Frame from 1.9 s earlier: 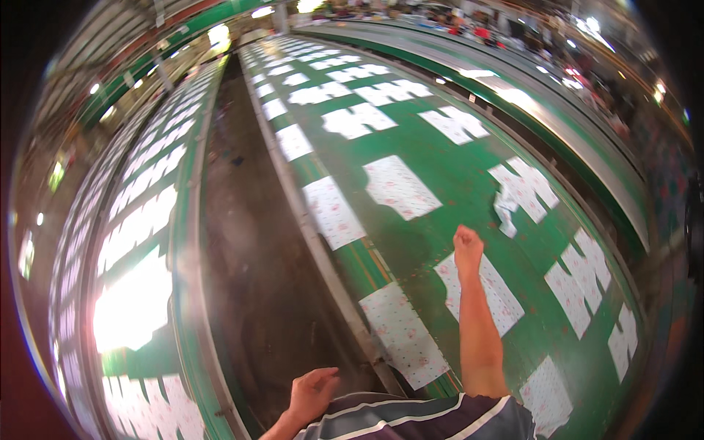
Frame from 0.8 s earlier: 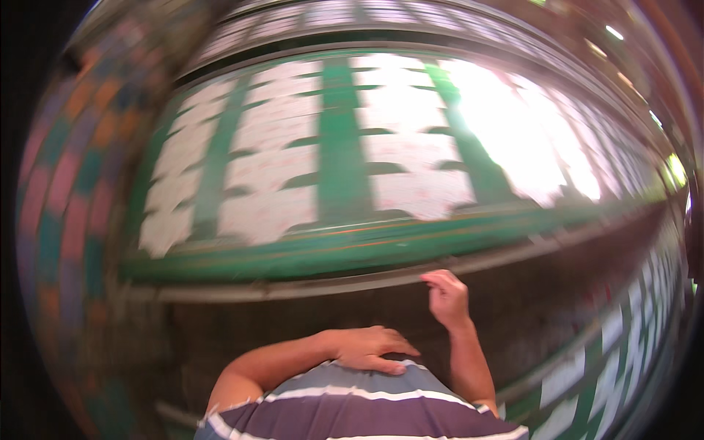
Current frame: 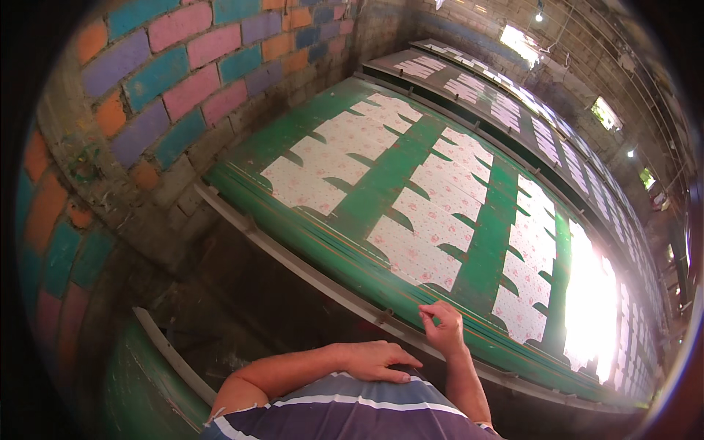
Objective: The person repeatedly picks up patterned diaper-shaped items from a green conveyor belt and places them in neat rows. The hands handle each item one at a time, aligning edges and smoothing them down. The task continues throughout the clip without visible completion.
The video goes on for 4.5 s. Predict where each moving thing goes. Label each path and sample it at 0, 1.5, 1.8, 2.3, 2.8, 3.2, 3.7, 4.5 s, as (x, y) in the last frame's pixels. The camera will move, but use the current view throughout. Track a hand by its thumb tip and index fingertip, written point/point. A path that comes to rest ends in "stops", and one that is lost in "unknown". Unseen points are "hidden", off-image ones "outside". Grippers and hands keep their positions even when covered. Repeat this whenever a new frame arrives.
white floral fabric panel: (303, 185) (303, 185) (300, 189) (287, 181) (309, 169) (324, 162) stops
left hand: (407, 381)/(419, 365) (258, 214)/(264, 205) (273, 184)/(276, 181) (276, 175)/(282, 170) (286, 160)/(288, 159) (299, 153)/(303, 147) (304, 153)/(305, 144) (303, 149)/(303, 139)
right hand: (422, 315)/(422, 309) (350, 206)/(356, 208) (347, 210)/(350, 212) (306, 207)/(310, 206) (354, 192)/(354, 191) (369, 179)/(368, 180) (375, 178)/(377, 180) (358, 146)/(360, 147)

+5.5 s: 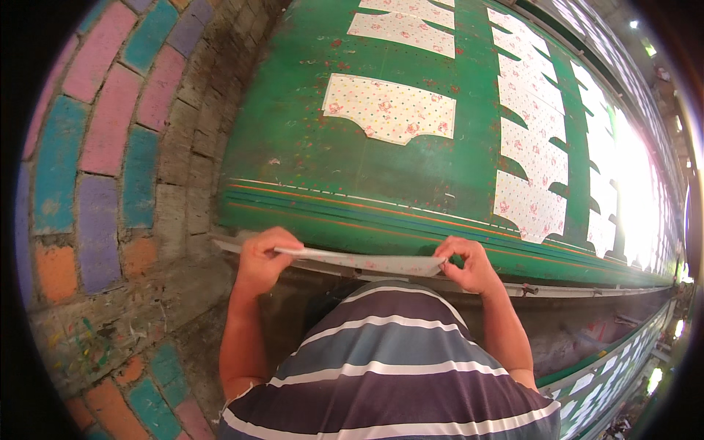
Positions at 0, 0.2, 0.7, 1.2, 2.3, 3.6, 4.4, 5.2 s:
white floral fabric panel: (363, 263) (355, 228) (363, 229) (359, 222) stops
left hand: (295, 253)/(299, 246) (299, 213)/(298, 207) (309, 227)/(305, 218) (307, 218)/(299, 202) (296, 215)/(278, 190) (292, 214)/(276, 189) (291, 214)/(275, 190) (290, 213)/(270, 188)
right hand: (443, 264)/(439, 262) (426, 230)/(423, 224) (426, 233)/(420, 227) (422, 234)/(418, 216) (422, 236)/(418, 223) (418, 231)/(423, 204) (418, 228)/(433, 196) (417, 229)/(434, 194)

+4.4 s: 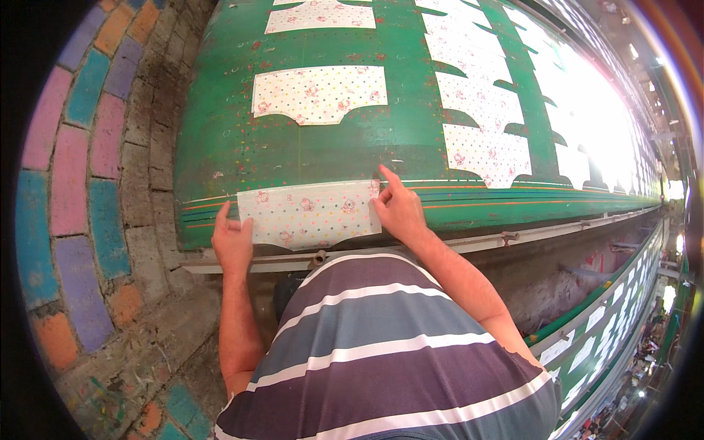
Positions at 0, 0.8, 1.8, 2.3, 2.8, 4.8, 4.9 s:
white floral fabric panel: (470, 59) (470, 59) (470, 59) (470, 59) (470, 59) (514, 238) (506, 231)
left hand: (249, 222)/(228, 203) (246, 221)/(222, 202) (364, 233)/(357, 199) (397, 217)/(402, 178) (428, 165)/(426, 142) (449, 251)/(458, 242) (448, 237)/(450, 223)
right hand: (376, 203)/(382, 167) (375, 204)/(382, 165) (384, 189)/(382, 172) (436, 165)/(438, 168) (516, 114)/(513, 114) (552, 240)/(549, 227) (549, 226)/(545, 216)

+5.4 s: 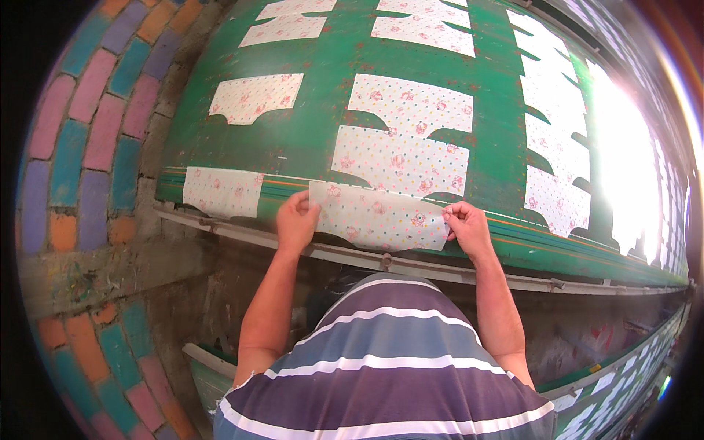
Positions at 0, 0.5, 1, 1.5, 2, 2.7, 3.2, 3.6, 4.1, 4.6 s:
right hand: (444, 213)/(442, 214) (447, 215)/(447, 216) (454, 213)/(455, 213) (432, 252)/(428, 248) (447, 220)/(451, 211) (443, 235)/(452, 209) (450, 223)/(465, 196) (452, 222)/(468, 193) (469, 213)/(477, 196) (474, 213)/(482, 198)

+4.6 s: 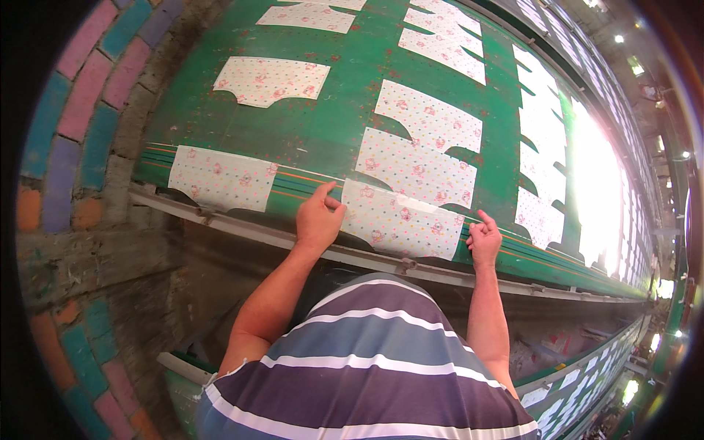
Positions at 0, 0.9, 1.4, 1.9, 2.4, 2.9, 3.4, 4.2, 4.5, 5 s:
white floral fabric panel: (416, 169) (416, 169) (416, 169) (407, 171) (427, 178) (428, 132) (433, 127) stops
left hand: (342, 208)/(333, 183) (407, 254)/(409, 219) (400, 239)/(400, 214) (394, 213)/(397, 196) (377, 149)/(389, 132) (382, 100)/(380, 83) (420, 133)/(424, 125) (485, 206)/(487, 187) (481, 203)/(479, 185) (483, 207)/(479, 189)
right hand: (472, 224)/(478, 211) (474, 223)/(479, 213) (467, 220)/(464, 214) (463, 170)/(464, 171) (482, 199)/(485, 197) (483, 137)/(480, 132) (507, 200)/(507, 194) (560, 187)/(558, 188) (560, 160)/(558, 163) (555, 149)/(554, 149)

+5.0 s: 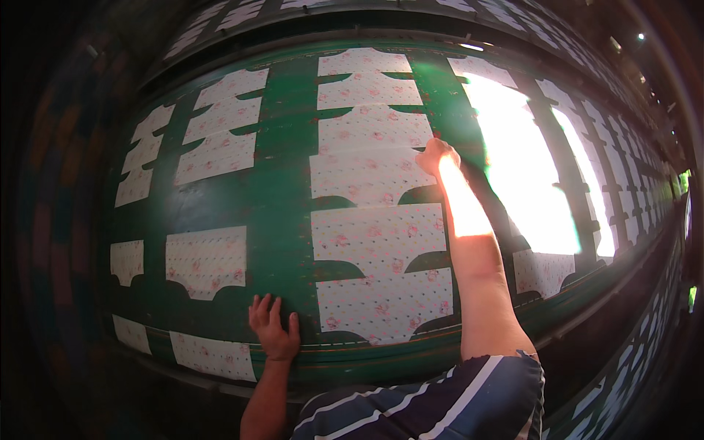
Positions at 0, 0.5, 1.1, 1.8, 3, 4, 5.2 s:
white floral fabric panel: (372, 176) (283, 286) (366, 410) (386, 358) (380, 361) (379, 358) (375, 354)
left hand: (293, 316)/(278, 300) (285, 312)/(245, 298) (313, 389)/(316, 383) (326, 361)/(313, 347) (325, 358)/(303, 337) (326, 358)/(303, 339) (317, 356)/(295, 337)
right hand: (426, 158)/(430, 157) (301, 347)/(295, 343) (446, 406)/(452, 410) (441, 336)/(438, 333) (451, 338)/(445, 324) (452, 337)/(446, 322) (437, 347)/(441, 331)

